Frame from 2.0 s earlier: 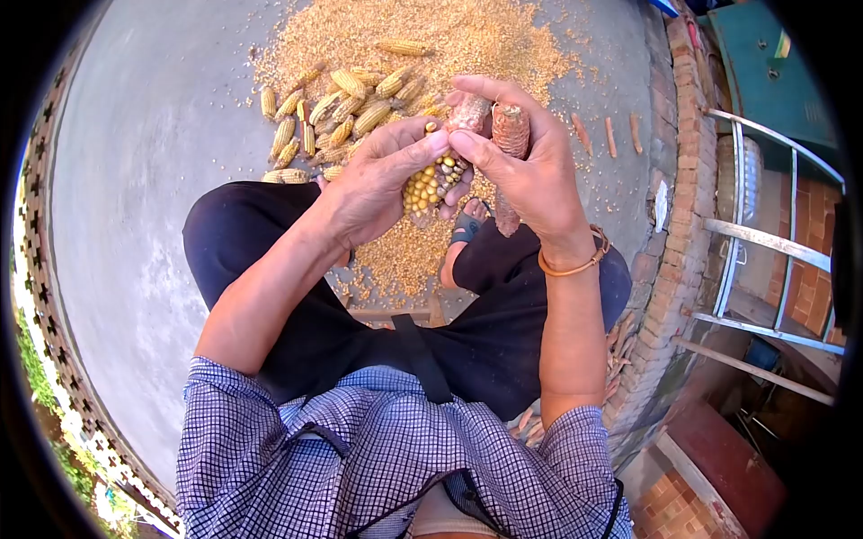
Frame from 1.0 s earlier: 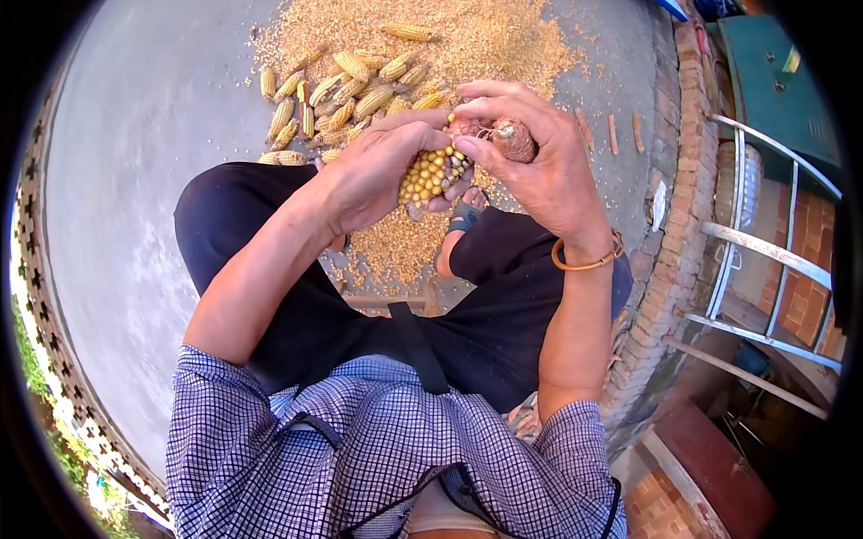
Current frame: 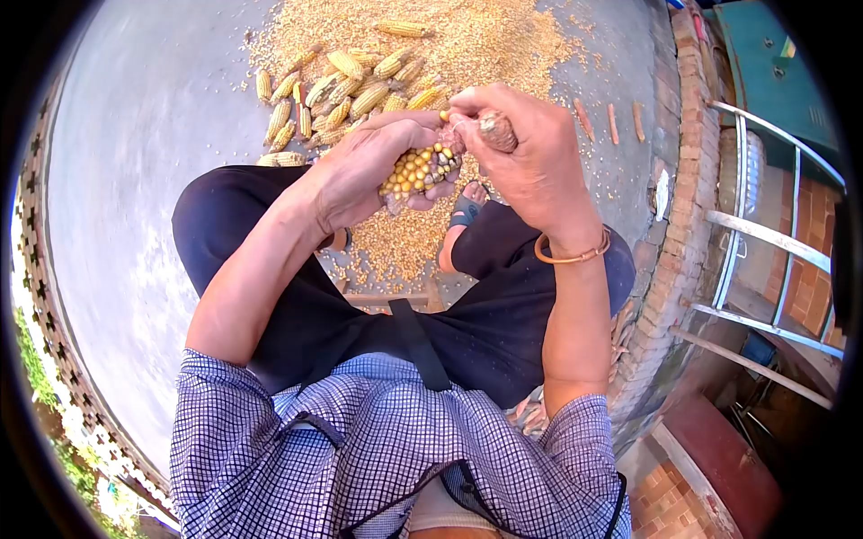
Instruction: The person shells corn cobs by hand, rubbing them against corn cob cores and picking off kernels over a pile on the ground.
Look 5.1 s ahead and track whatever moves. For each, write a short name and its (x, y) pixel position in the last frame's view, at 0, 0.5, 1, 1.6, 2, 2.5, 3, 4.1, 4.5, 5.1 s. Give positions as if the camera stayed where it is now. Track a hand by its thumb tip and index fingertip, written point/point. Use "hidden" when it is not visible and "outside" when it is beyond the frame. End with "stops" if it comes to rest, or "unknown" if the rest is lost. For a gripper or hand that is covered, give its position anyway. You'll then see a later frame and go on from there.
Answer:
partly shelled yellow corn cob: (427, 159) (426, 153) (429, 151) (440, 145) (448, 135) (455, 131) (446, 128) (449, 123) (448, 128) (437, 126)
bare reddish corn cob core: (496, 135) (500, 136) (507, 142) (533, 128) (514, 133) (517, 132) (511, 135) (516, 133) (517, 130) (504, 134)
left hand: (435, 133)/(465, 130) (429, 121)/(460, 120) (430, 125)/(461, 119) (437, 140)/(481, 107) (454, 125)/(478, 98) (458, 119)/(481, 94) (433, 110)/(457, 104) (432, 95)/(471, 98) (427, 89)/(472, 107) (418, 76)/(467, 96)
right hand: (458, 138)/(463, 105) (457, 138)/(455, 107) (464, 144)/(459, 109) (477, 120)/(475, 84) (472, 94)/(475, 70) (475, 89)/(481, 70) (465, 91)/(474, 73) (485, 84)/(482, 56) (487, 81)/(482, 49) (467, 86)/(463, 59)

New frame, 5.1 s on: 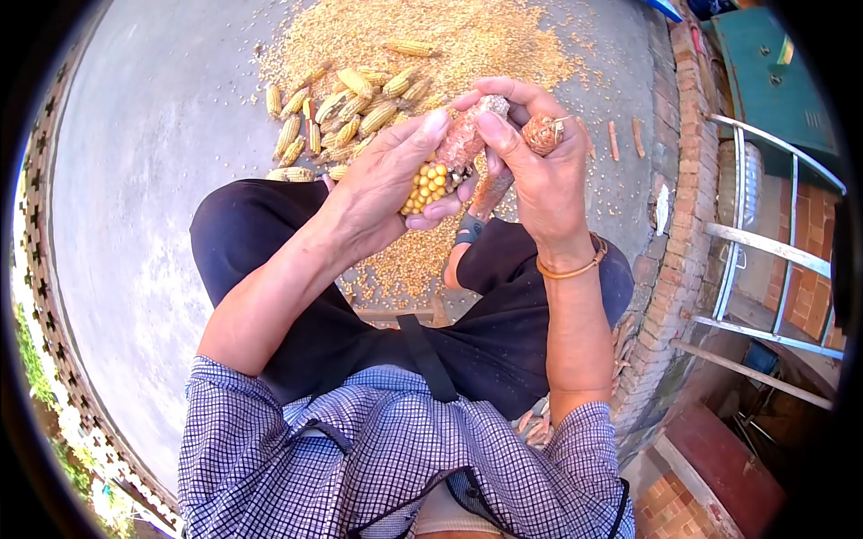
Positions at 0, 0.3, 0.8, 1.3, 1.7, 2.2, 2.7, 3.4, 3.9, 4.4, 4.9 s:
partly shelled yellow corn cob: (453, 154) (460, 153) (456, 149) (458, 140) (452, 141) (456, 141) (465, 141) (457, 145) (458, 139) (455, 141) (464, 141)
left hand: (437, 107)/(480, 125) (452, 124)/(489, 126) (446, 117)/(477, 133) (436, 119)/(460, 128) (434, 107)/(460, 122) (432, 115)/(456, 126) (447, 126)/(483, 111) (440, 121)/(473, 129) (448, 127)/(472, 120) (434, 118)/(469, 130) (448, 130)/(477, 113)
right hand: (482, 117)/(479, 90) (500, 106)/(490, 83) (489, 111)/(489, 90) (486, 107)/(489, 91) (480, 107)/(489, 93) (483, 109)/(491, 94) (516, 103)/(503, 68) (477, 114)/(488, 89) (483, 105)/(493, 86) (475, 111)/(489, 88) (499, 98)/(498, 73)

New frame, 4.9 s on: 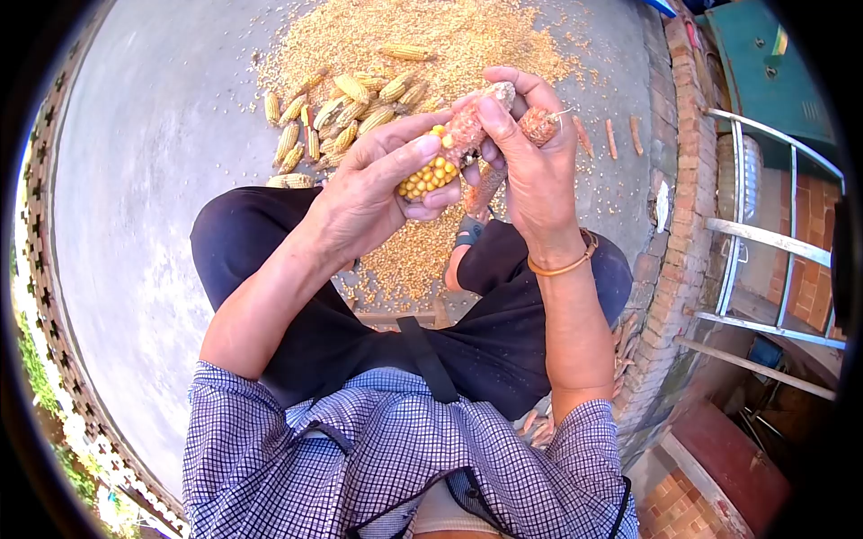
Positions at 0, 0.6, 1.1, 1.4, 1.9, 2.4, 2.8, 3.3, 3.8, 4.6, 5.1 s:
partly shelled yellow corn cob: (454, 141) (456, 138) (448, 139) (455, 130) (453, 135) (442, 140) (459, 133) (462, 131) (461, 113) (409, 116) (402, 127)
bare reddish corn cob core: (510, 158) (510, 158) (501, 161) (510, 159) (503, 166) (497, 167) (512, 166) (513, 165) (528, 154) (465, 191) (438, 196)
left hand: (436, 132)/(466, 114) (436, 129)/(466, 120) (427, 122)/(457, 128) (437, 123)/(460, 113) (437, 132)/(446, 130) (423, 126)/(430, 135) (424, 112)/(455, 123) (441, 132)/(460, 118) (435, 114)/(441, 82) (387, 94)/(407, 67) (385, 123)/(417, 80)
right hand: (486, 98)/(486, 74) (481, 99)/(487, 80) (463, 108)/(481, 96) (480, 97)/(496, 88) (474, 104)/(491, 100) (459, 109)/(483, 106) (490, 97)/(504, 95) (490, 95)/(503, 95) (514, 100)/(515, 79) (417, 154)/(418, 139) (386, 178)/(384, 168)

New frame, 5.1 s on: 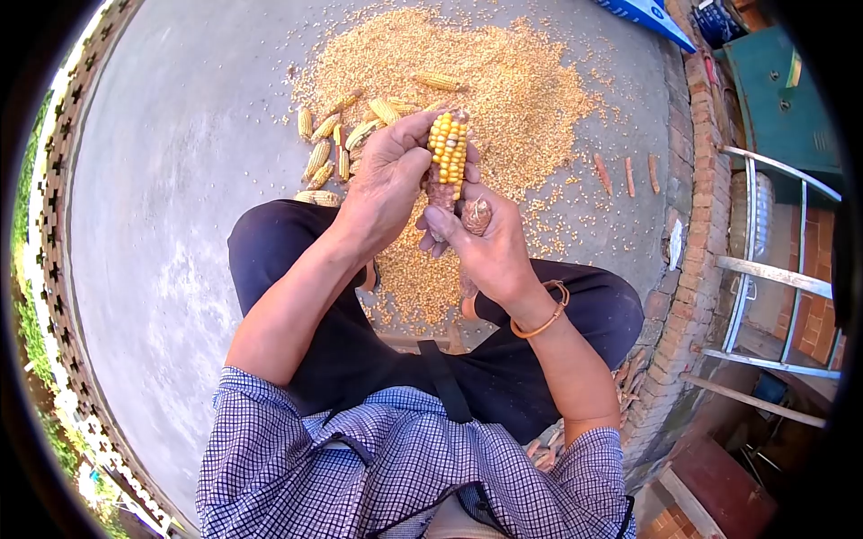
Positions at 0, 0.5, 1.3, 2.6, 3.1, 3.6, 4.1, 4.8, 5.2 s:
partly shelled yellow corn cob: (446, 164) (453, 163) (446, 161) (444, 153) (441, 154) (455, 146) (456, 133) (453, 112) (490, 146)
bare reddish corn cob core: (475, 232) (470, 249) (476, 235) (463, 251) (463, 251) (477, 249) (498, 227) (527, 215) (566, 195)
left hand: (430, 159)/(462, 121) (441, 140)/(457, 105) (434, 150)/(471, 118) (427, 127)/(467, 101) (422, 145)/(466, 112) (446, 134)/(478, 99) (440, 128)/(474, 109) (441, 124)/(466, 111) (466, 155)/(488, 156)
right hand: (429, 211)/(426, 201) (449, 198)/(423, 186) (426, 200)/(434, 159) (459, 182)/(430, 190) (442, 185)/(434, 193) (452, 187)/(446, 186) (446, 202)/(453, 171) (485, 180)/(504, 156) (560, 143)/(560, 127)

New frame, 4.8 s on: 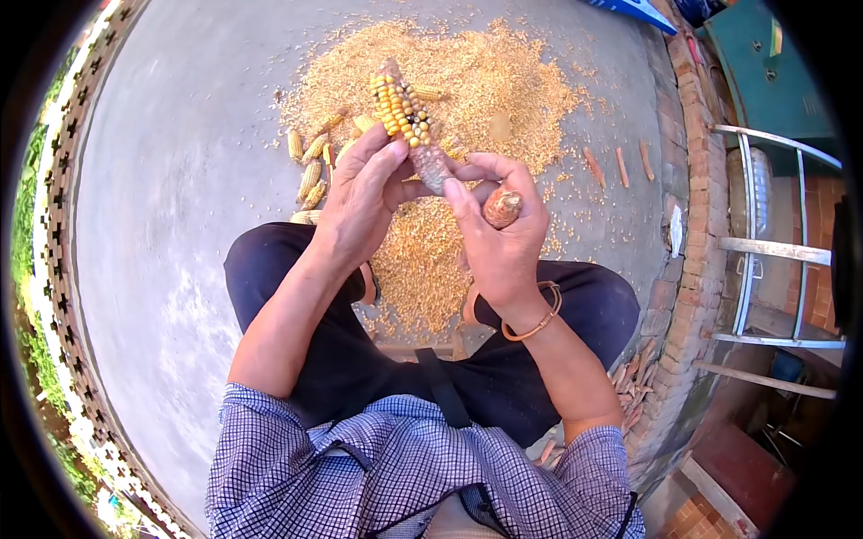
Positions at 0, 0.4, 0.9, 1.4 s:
partly shelled yellow corn cob: (411, 125) (451, 154) (474, 184) hidden
bare reddish corn cob core: (495, 218) (531, 194) (523, 196) (473, 204)
left hand: (399, 139)/(425, 122) (427, 166)/(452, 164) (470, 213)/(460, 208) (462, 242)/(460, 229)
right hand: (449, 189)/(466, 162) (517, 142)/(518, 126) (500, 156)/(502, 147) (439, 190)/(475, 195)

